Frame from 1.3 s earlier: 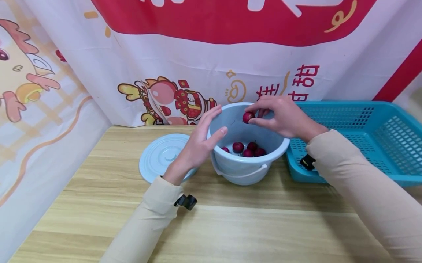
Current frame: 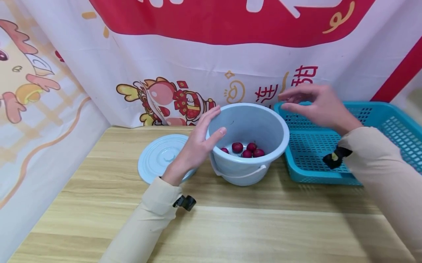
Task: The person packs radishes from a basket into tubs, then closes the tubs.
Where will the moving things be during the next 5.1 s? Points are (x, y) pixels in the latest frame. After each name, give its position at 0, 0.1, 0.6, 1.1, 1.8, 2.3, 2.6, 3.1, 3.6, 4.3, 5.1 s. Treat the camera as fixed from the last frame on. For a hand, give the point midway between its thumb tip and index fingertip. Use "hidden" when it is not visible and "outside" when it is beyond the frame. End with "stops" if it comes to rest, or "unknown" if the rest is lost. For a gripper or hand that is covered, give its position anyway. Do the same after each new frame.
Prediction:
small red radish: hidden (342, 147) (342, 147) (342, 147) (342, 147) (342, 146) (339, 138) (320, 119) (294, 105) (262, 103) (245, 117)
right hand: (277, 103) (286, 103) (317, 117) (335, 135) (339, 141) (338, 145) (335, 138) (316, 119) (290, 105) (258, 105) (242, 117)

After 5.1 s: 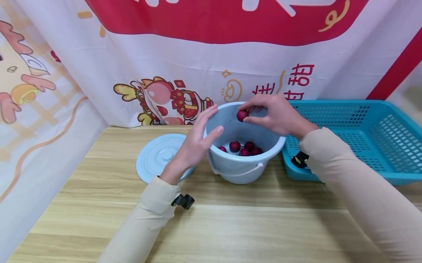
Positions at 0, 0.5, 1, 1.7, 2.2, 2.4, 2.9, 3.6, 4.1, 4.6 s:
small red radish: (242, 115) (242, 116) (253, 141) hidden hidden hidden hidden hidden hidden hidden
right hand: (240, 116) (240, 117) (240, 118) (239, 113) (235, 104) (227, 99) (196, 91) (151, 112) (165, 144) (169, 156)

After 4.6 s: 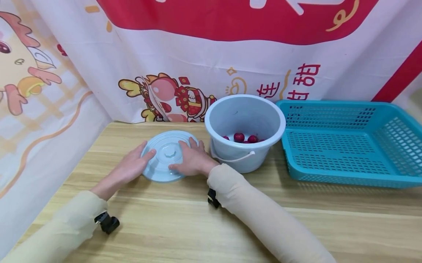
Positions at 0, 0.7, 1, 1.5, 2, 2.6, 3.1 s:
light blue round lid: (169, 155) (169, 156) (169, 156) (164, 153) (150, 132) (204, 111) (241, 115)
left hand: (147, 144) (148, 138) (142, 137) (133, 143) (117, 116) (171, 97) (209, 102)

